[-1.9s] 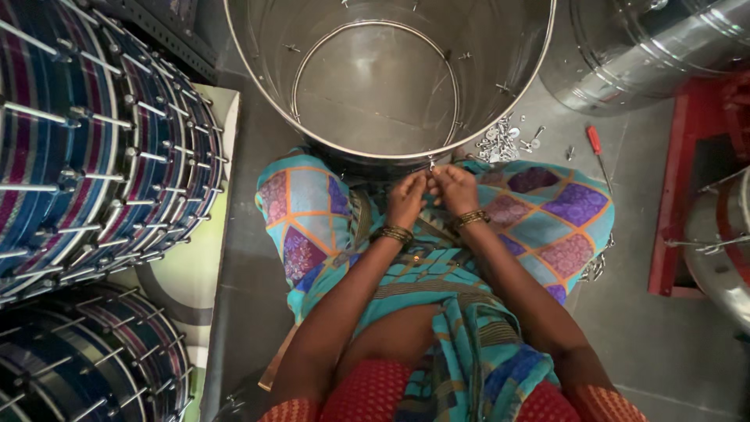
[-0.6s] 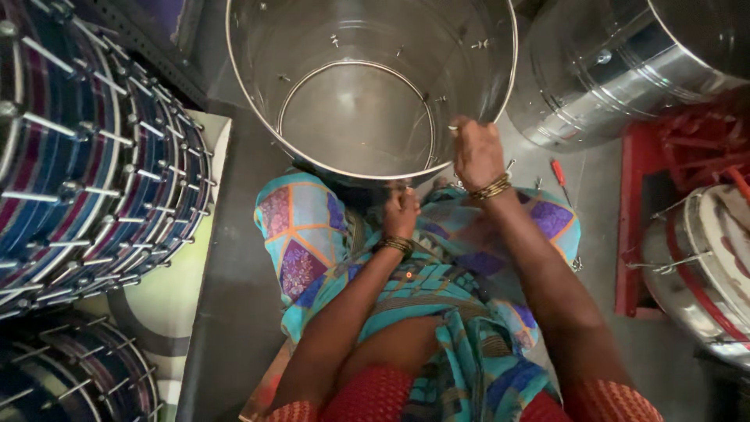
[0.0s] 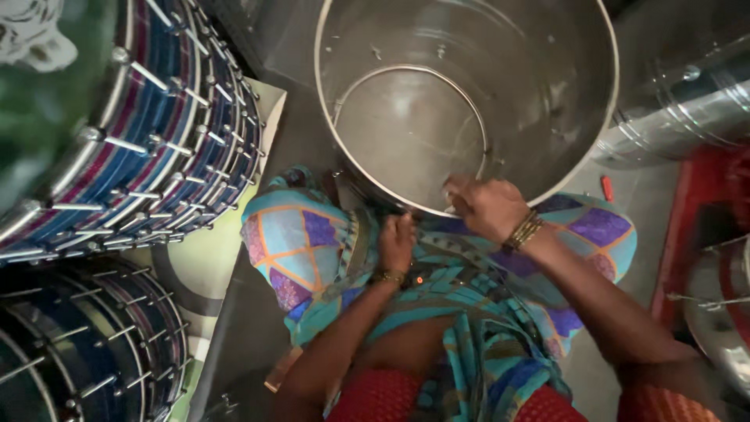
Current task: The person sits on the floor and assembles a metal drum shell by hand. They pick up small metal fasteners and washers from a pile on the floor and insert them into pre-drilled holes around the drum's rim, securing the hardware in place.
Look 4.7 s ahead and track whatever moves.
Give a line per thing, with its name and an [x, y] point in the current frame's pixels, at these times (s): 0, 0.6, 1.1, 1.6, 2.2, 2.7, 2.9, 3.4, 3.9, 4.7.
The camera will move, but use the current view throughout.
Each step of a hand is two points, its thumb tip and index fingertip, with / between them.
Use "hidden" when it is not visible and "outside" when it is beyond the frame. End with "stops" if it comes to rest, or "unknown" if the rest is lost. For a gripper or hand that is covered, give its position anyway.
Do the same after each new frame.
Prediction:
right hand: [453, 199]/[450, 190] [406, 199]/[406, 198] [416, 202]/[408, 201] [402, 201]/[403, 206] [399, 201]/[404, 209] [416, 204]/[408, 209] [403, 201]/[407, 207] [402, 206]/[402, 209] [400, 201]/[400, 205] [402, 206]/[398, 204]

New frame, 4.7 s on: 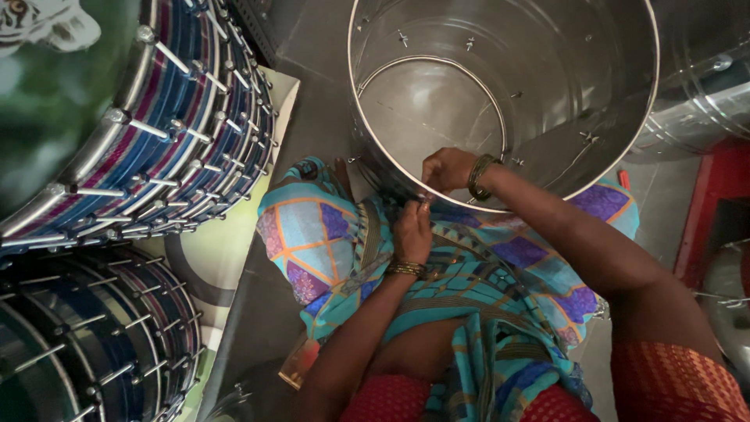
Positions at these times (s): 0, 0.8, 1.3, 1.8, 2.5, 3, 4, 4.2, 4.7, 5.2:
metal eye bolt: [423, 197] [432, 207] [434, 208] stops
left hand: [425, 204]/[423, 210] [434, 213]/[432, 203] [435, 210]/[432, 206] [434, 212]/[432, 198] [434, 212]/[432, 203] [435, 212]/[437, 205] [439, 216]/[440, 206] [440, 216]/[441, 210] [439, 217]/[438, 206] [438, 215]/[435, 208]
right hand: [430, 190]/[426, 187] [444, 192]/[432, 193] [429, 194]/[434, 202] [430, 194]/[442, 203] [430, 194]/[434, 199] [424, 178]/[444, 192] [424, 116]/[431, 102] [426, 163]/[426, 168] [423, 188]/[424, 192] [420, 177]/[433, 185]

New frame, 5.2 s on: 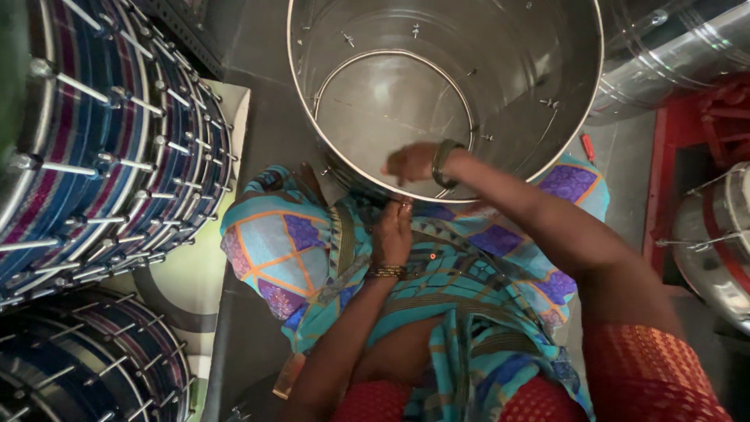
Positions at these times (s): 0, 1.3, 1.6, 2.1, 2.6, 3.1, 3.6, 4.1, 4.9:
steel drum shell: [441, 80] [445, 80] [444, 80] [442, 78] [444, 75] [446, 74] [448, 71] [475, 56] [475, 56]
metal eye bolt: [405, 203] [408, 202] [407, 202] [406, 200] [406, 198] [405, 198] [405, 192] [422, 195] [422, 195]
left hand: [406, 207]/[403, 199] [409, 207]/[406, 203] [409, 205]/[407, 205] [407, 205]/[405, 206] [407, 202]/[403, 202] [406, 202]/[403, 201] [407, 202]/[405, 202] [456, 238]/[447, 236] [577, 287]/[662, 262]
right hand: [383, 171]/[399, 176] [372, 159]/[395, 170] [373, 157]/[408, 174] [368, 164]/[397, 167] [401, 194]/[394, 189] [413, 198]/[412, 191] [392, 150]/[410, 146] [412, 82]/[425, 61] [449, 76]/[465, 52]

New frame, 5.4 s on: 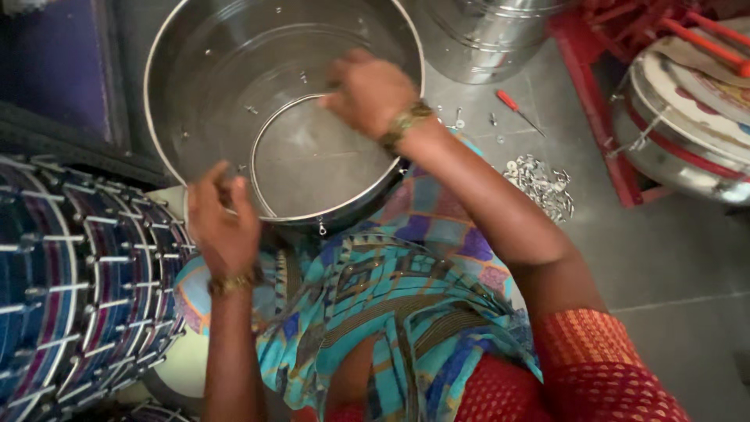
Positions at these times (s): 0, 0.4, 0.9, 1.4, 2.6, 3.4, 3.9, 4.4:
steel drum shell: [287, 105] [298, 115] [288, 114] [263, 101] [278, 96] [281, 51] [287, 58] [262, 78]
left hand: [240, 180]/[223, 166] [190, 182]/[161, 172] [191, 188]/[162, 170] [208, 170]/[158, 160] [311, 182]/[290, 197] [339, 179]/[318, 167] [351, 192]/[324, 181] [321, 219]/[311, 203]
right hand: [326, 104]/[338, 83] [406, 131]/[425, 88] [423, 125]/[410, 75] [398, 69]/[439, 29] [416, 46]/outside [478, 153]/[479, 151] [439, 155]/[439, 156] [423, 141]/[419, 138]

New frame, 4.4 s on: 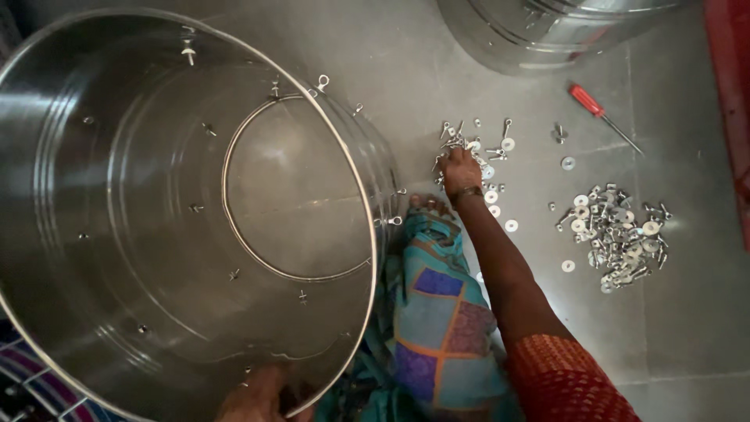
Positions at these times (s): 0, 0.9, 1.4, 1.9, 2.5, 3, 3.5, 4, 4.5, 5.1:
steel drum shell: [199, 217] [200, 186] [238, 182] [234, 186] [237, 192] [211, 201] [232, 190] [217, 221] [217, 221] [222, 229]
metal eye bolt: hidden [475, 247] outside [349, 343] [348, 325] [350, 327] [350, 327] [350, 327] [350, 327] [343, 317]
left hand: [299, 386]/[287, 362] [305, 368]/[272, 359] [308, 377]/[285, 363] [305, 385]/[292, 374] [309, 389]/[294, 376] [316, 398]/[287, 367] [291, 359]/[288, 340] [371, 377]/[373, 374] [356, 377]/[357, 370] [351, 327]/[357, 317]
right hand: [445, 168]/[441, 162] [483, 224]/[485, 213] [466, 346]/[461, 328] [373, 307]/[369, 297] [371, 291]/[378, 275] [371, 289]/[374, 272] [637, 274]/[633, 261] [561, 240]/[558, 223] [541, 229]/[544, 224] [513, 248]/[515, 246]

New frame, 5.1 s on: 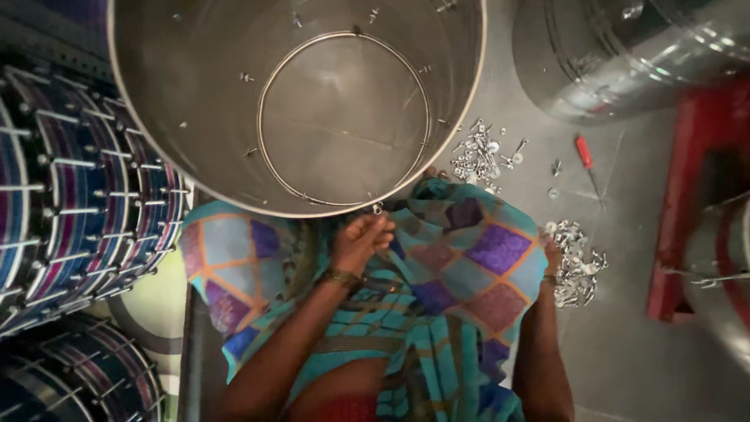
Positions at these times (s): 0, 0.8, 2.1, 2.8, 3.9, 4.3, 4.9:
steel drum shell: [305, 82] [349, 68] [380, 89] [387, 91] [387, 87] [390, 89] [386, 81]
metal eye bolt: [377, 209] [397, 217] [374, 227] stops
left hand: [380, 221]/[385, 218] [398, 223]/[405, 221] [373, 233]/[376, 239] stops
right hand: [528, 233]/[529, 234] [376, 169]/[376, 163] [369, 199]/[374, 200] [361, 223]/[372, 215] [358, 229]/[366, 222] [368, 227]/[370, 220] [373, 219]/[371, 217]

